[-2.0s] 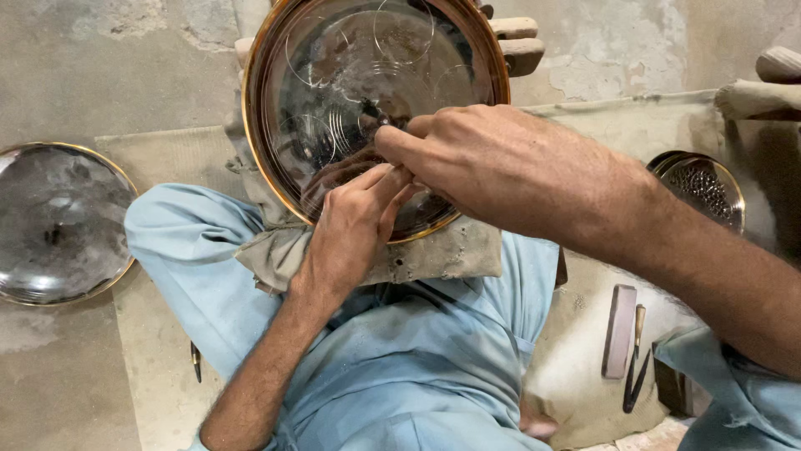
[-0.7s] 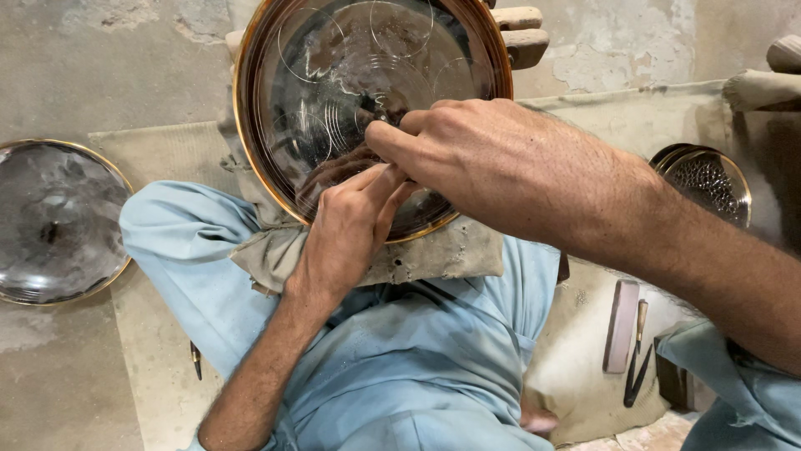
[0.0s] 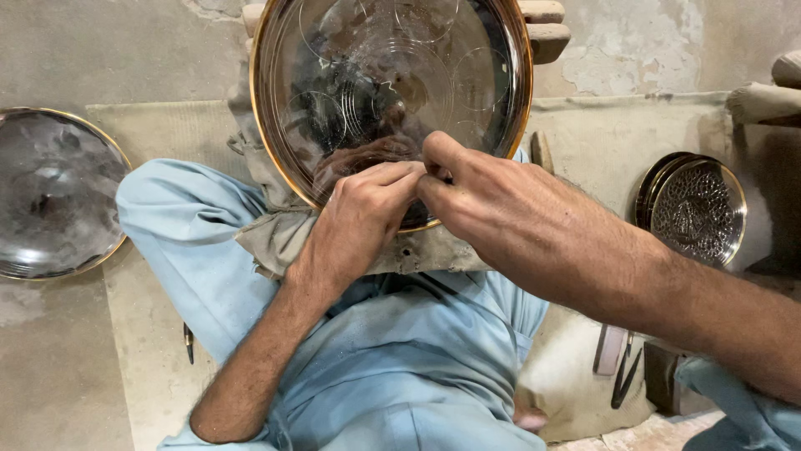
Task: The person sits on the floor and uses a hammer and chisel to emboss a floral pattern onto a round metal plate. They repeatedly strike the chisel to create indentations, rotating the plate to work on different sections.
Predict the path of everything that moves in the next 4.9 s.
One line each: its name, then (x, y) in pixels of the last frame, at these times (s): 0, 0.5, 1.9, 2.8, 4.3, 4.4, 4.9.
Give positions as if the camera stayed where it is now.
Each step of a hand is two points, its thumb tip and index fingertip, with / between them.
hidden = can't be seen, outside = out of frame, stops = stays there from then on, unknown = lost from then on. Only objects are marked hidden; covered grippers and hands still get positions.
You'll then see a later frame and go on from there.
gold-rimmed metal plate with scribed circles: (390, 90) (390, 90) (390, 90) (390, 90) (370, 96) (369, 97) (382, 107)
black metal divider compass: hidden hidden (441, 209) hidden (396, 136) (416, 167) (525, 190)
left hand: (412, 197)/(421, 170) (411, 201)/(425, 173) (415, 203)/(427, 173) (399, 205)/(386, 180) (288, 157)/(237, 96) (289, 156)/(238, 96) (292, 158)/(248, 101)
right hand: (485, 206)/(452, 192) (487, 215)/(456, 197) (461, 208)/(447, 189) (406, 199)/(391, 178) (460, 162)/(468, 176) (469, 164)/(478, 185) (449, 178)/(450, 166)

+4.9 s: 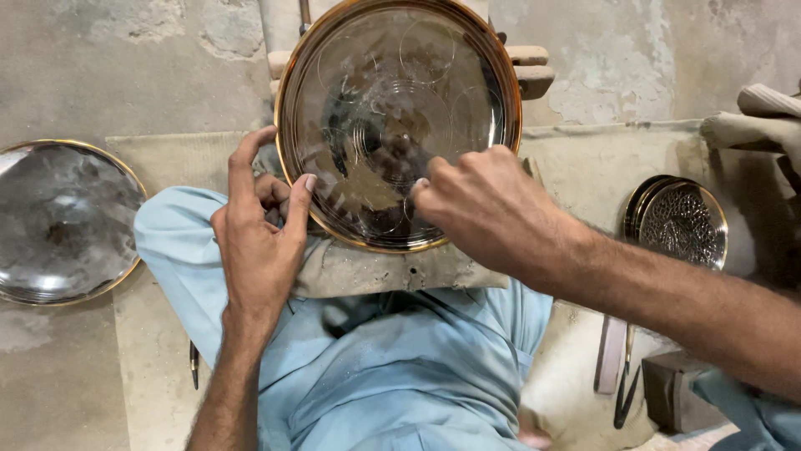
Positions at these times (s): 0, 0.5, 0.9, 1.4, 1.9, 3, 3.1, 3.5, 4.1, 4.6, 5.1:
gold-rimmed metal plate with scribed circles: (398, 125) (479, 129) (479, 129) (479, 129) (494, 144) (444, 131) (433, 127) (423, 125) (411, 119) (408, 121) (400, 95)
black metal divider compass: (517, 199) (636, 217) (599, 246) (584, 247) (570, 247) stops
small dark metal chisel: (194, 363) (155, 338) (126, 319) (91, 297) (287, 197) (280, 128) (277, 135) (287, 127) (277, 119) (261, 157) (256, 173)
wooden support block: (532, 71) (532, 71) (532, 71) (532, 71) (532, 71) (532, 71) (532, 71) (520, 44) (514, 58) (562, 74) (562, 74)
thin twine cord: hidden (556, 213) (556, 213) (556, 213) hidden (438, 221) (426, 226) (426, 226) (426, 226) (426, 226) (409, 220)
left hand: (305, 180)/(268, 129) (201, 239)/(168, 217) (166, 323)/(155, 319) (140, 275)/(134, 262) (302, 159)/(298, 177) (292, 105)/(288, 116) (295, 119)/(289, 125) (297, 110)/(292, 118) (292, 104)/(289, 99) (290, 151)/(277, 130) (289, 159)/(274, 143)
right hand: (450, 196)/(449, 186) (579, 197)/(615, 151) (598, 234)/(607, 215) (594, 173)/(593, 154) (503, 203)/(501, 187) (512, 182)/(507, 174) (539, 148)/(540, 125) (485, 76)/(469, 13) (461, 98)/(455, 51) (500, 174)/(503, 168) (473, 203)/(476, 193)

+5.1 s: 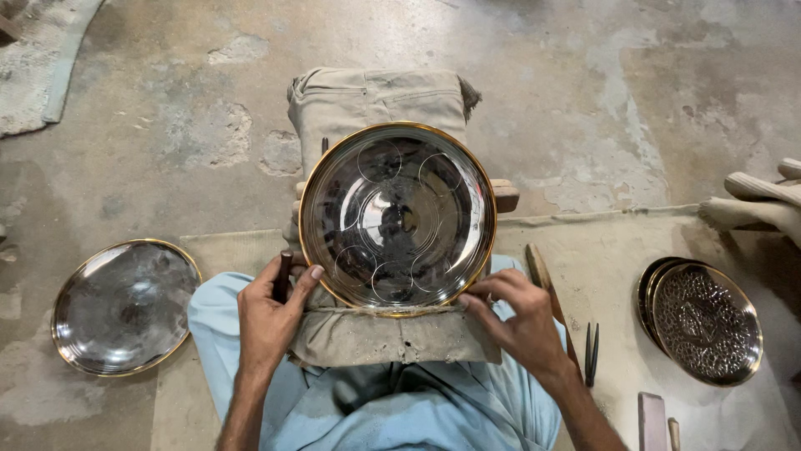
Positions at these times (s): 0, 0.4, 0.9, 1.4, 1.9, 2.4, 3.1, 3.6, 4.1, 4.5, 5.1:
small dark metal chisel: (283, 274) (255, 275) (292, 252) (283, 269) (327, 249) (345, 238) (420, 244) (437, 253) (446, 261) (447, 260) (417, 240)
long wooden mallet stick: (546, 291) (546, 291) (546, 291) (546, 291) (546, 291) (545, 297) (545, 300) (583, 267) (556, 248) (530, 253) (508, 193)
left hand: (316, 269)/(308, 259) (277, 270)/(264, 252) (313, 244)/(307, 250) (270, 264)/(291, 265) (350, 268)/(329, 237) (362, 264)/(334, 218) (417, 270)/(419, 224) (425, 275)/(444, 235) (428, 279)/(455, 248) (412, 276)/(450, 241) (415, 265)/(414, 226)
right hand: (465, 299)/(469, 291) (464, 303)/(475, 301) (478, 253)/(484, 264) (515, 287)/(508, 272) (513, 290)/(507, 279) (472, 251)/(481, 279) (554, 346)/(568, 320) (569, 313)/(581, 292) (558, 300)/(577, 254) (559, 303)/(562, 257) (562, 256)/(548, 195)

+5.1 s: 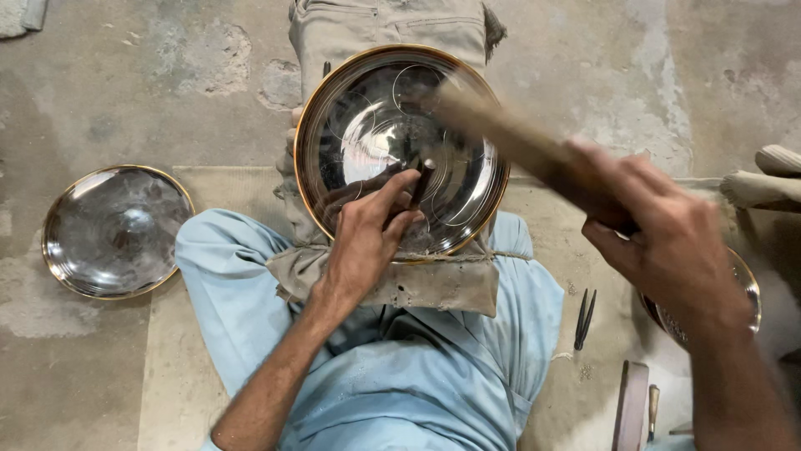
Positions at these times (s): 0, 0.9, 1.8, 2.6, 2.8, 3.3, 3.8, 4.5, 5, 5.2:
small dark metal chisel: (421, 187) (394, 187) (446, 206) (468, 206) (467, 207) (474, 215) (452, 195) (458, 194) (440, 181) (428, 175)
long wooden mallet stick: (544, 157) (496, 128) (532, 222) (582, 233) (611, 251) (577, 255) (531, 215) (572, 190) (592, 142) (535, 141)
left hand: (415, 214)/(418, 171) (408, 214)/(390, 173) (421, 229)/(451, 185) (432, 221)/(471, 193) (432, 222)/(475, 194) (435, 212)/(480, 194) (424, 212)/(458, 177) (424, 211)/(454, 175) (420, 203)/(436, 159) (413, 202)/(421, 156)
right hand: (579, 222)/(580, 151) (581, 192)/(543, 120) (567, 267)/(581, 219) (548, 272)/(579, 248) (551, 268)/(581, 246) (542, 277)/(566, 245) (559, 246)/(581, 209) (585, 227)/(610, 183) (583, 211)/(605, 150) (579, 194)/(582, 140)

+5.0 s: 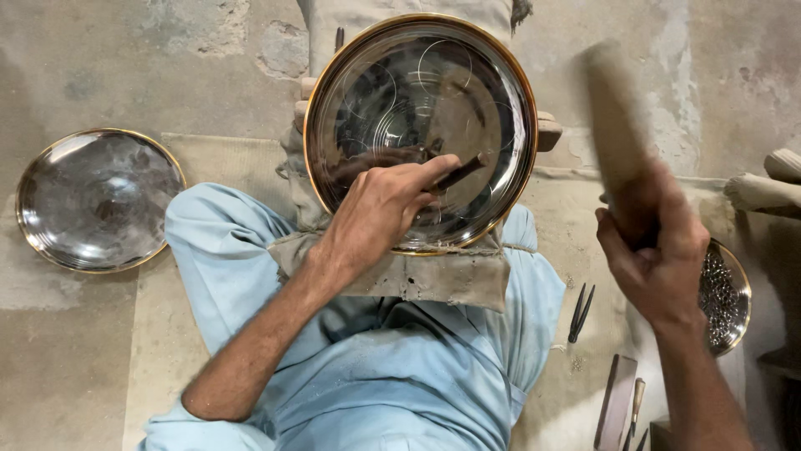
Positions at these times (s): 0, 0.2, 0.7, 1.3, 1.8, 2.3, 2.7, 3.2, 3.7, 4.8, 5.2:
small dark metal chisel: (456, 175) (442, 168) (404, 173) (394, 174) (396, 174) (390, 178) (390, 179) (397, 178) (398, 175) (459, 185) (471, 192)
long wooden mallet stick: (619, 148) (563, 141) (529, 133) (486, 112) (505, 130) (530, 139) (475, 124) (518, 113) (488, 123) (592, 156) (561, 204)
left hand: (432, 198)/(454, 152) (424, 196)/(437, 147) (415, 200)/(402, 156) (415, 200)/(394, 164) (417, 201)/(395, 165) (416, 196)/(392, 174) (417, 196)/(395, 179) (415, 200)/(400, 163) (416, 198)/(398, 159) (437, 213)/(460, 164) (437, 218)/(475, 172)
right hand: (598, 217)/(634, 157) (599, 201)/(617, 147) (595, 161)/(564, 114) (583, 157)/(526, 107) (589, 161)/(539, 102) (607, 158)/(547, 106) (588, 152)/(516, 81) (633, 141)/(571, 65) (580, 168)/(529, 104) (605, 215)/(629, 159) (589, 248)/(612, 203)

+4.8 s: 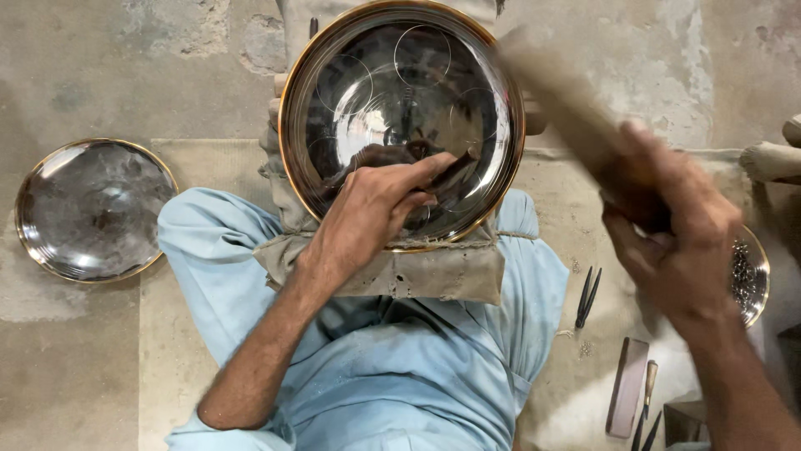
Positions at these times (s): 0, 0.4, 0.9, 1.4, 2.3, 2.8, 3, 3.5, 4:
small dark metal chisel: (451, 173) (464, 180) (449, 174) (441, 169) (446, 178) (417, 167) (405, 167) (385, 174) (379, 182)
long wooden mallet stick: (588, 135) (561, 187) (558, 209) (550, 192) (561, 180) (557, 145) (547, 141) (548, 122) (575, 118)
left hand: (430, 202)/(450, 150) (430, 207)/(466, 158) (418, 203)/(457, 152) (421, 204)/(439, 149) (419, 206)/(446, 157) (408, 201)/(413, 147) (404, 201)/(397, 147) (401, 203)/(377, 157) (405, 207)/(371, 173)
right hand: (605, 197)/(627, 137) (592, 231)/(614, 184) (594, 253)/(595, 192) (582, 245)/(584, 183) (588, 224)/(604, 172) (594, 191)/(595, 129) (594, 169)/(570, 115) (582, 127)/(521, 82) (569, 117)/(500, 87)

